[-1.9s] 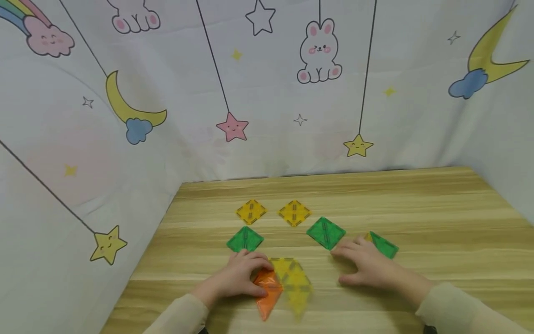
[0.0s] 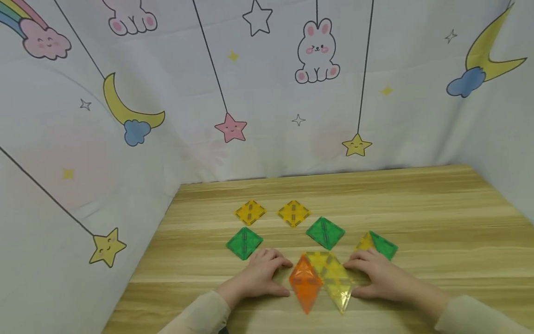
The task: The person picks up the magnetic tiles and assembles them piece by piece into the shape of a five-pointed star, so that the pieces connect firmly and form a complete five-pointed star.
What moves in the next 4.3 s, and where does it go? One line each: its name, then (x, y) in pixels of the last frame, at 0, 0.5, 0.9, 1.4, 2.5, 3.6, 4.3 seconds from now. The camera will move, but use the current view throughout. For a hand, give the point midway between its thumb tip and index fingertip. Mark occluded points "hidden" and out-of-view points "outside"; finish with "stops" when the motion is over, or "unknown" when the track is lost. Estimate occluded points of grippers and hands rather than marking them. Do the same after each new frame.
right hand: (340, 277) (335, 276) (334, 275) (333, 277) (329, 274) stops

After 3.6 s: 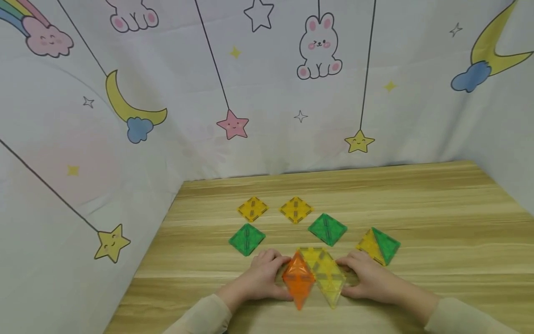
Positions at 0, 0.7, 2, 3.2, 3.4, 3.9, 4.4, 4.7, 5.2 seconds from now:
orange and yellow magnetic tile assembly: (314, 273) (313, 273) (313, 272) (315, 266) (317, 266) (313, 264) (314, 264) (311, 261) (312, 267)
left hand: (287, 275) (288, 275) (289, 275) (292, 257) (295, 258) (298, 258) stops
right hand: (331, 274) (331, 272) (307, 255) (316, 255) (316, 254) (314, 255) (315, 254) (312, 252) (311, 256)

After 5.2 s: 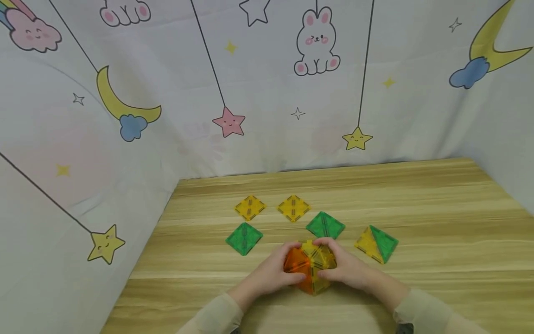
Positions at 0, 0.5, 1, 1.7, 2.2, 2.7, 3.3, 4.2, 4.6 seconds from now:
orange and yellow magnetic tile assembly: (310, 266) (308, 271) (310, 275) (312, 281) (313, 284) (313, 286) (315, 290) stops
left hand: (299, 257) (297, 261) (298, 266) (296, 268) (296, 270) (297, 272) (298, 276) (308, 227) (306, 230)
right hand: (309, 255) (306, 259) (308, 264) (311, 271) (313, 274) (314, 275) (315, 280) (325, 228) (319, 231)

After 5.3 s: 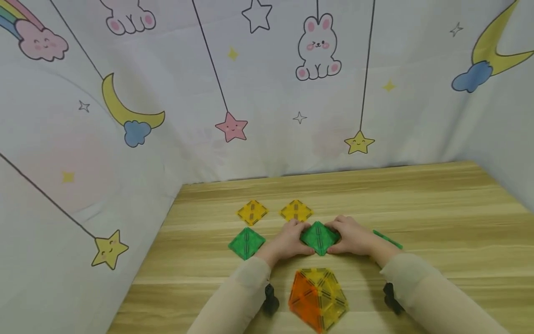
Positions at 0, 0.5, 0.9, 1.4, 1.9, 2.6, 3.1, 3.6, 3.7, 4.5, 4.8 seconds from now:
green diamond of magnetic tiles: (320, 238) (319, 238) (319, 240) (317, 239) (313, 242) (312, 241) (313, 249) (313, 256) (313, 257) stops
left hand: (308, 236) (308, 236) (308, 238) (306, 236) (302, 232) (297, 230) (297, 238) (298, 245) (298, 246) (299, 251) (300, 252)
right hand: (320, 236) (318, 236) (318, 235) (314, 237) (312, 233) (313, 231) (314, 239) (315, 245) (314, 247) stops

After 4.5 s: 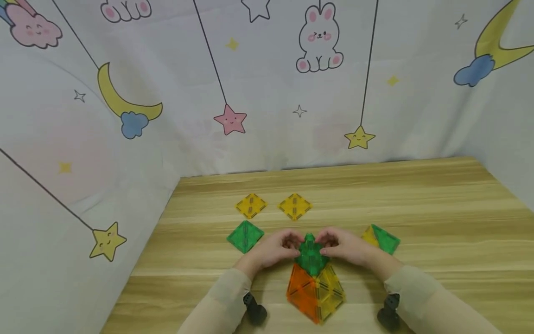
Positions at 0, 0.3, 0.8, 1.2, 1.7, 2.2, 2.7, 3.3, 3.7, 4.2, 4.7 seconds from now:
green diamond of magnetic tiles: (311, 255) (311, 255) (313, 255) (313, 256) (314, 256) (317, 257) (324, 260) (331, 263) stops
yellow diamond of magnetic tiles: (295, 206) (295, 206) (295, 206) (295, 206) (295, 206) (295, 206) (295, 206) (295, 206) (297, 209) (294, 224) (300, 228)
left hand: (297, 245) (298, 246) (299, 244) (299, 243) (300, 244) (300, 242) (299, 241) (292, 222) (287, 215) (287, 227) (289, 223)
right hand: (312, 245) (312, 244) (309, 239) (309, 240) (310, 240) (314, 244) (324, 248) (333, 247) (332, 237) (327, 225) (317, 222)

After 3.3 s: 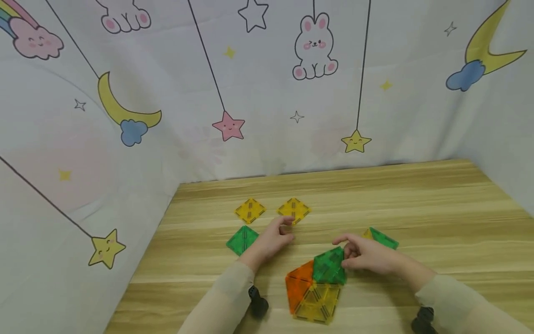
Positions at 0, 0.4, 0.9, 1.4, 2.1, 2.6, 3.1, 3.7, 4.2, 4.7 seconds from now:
yellow diamond of magnetic tiles: (294, 211) (295, 212) (293, 228) (299, 231) (300, 232) (301, 232) (300, 230) (298, 227) (296, 238) (296, 247)
right hand: (332, 251) (331, 240) (326, 229) (315, 225) (309, 226) (306, 229) (305, 225) (304, 222) (301, 226) (301, 234)

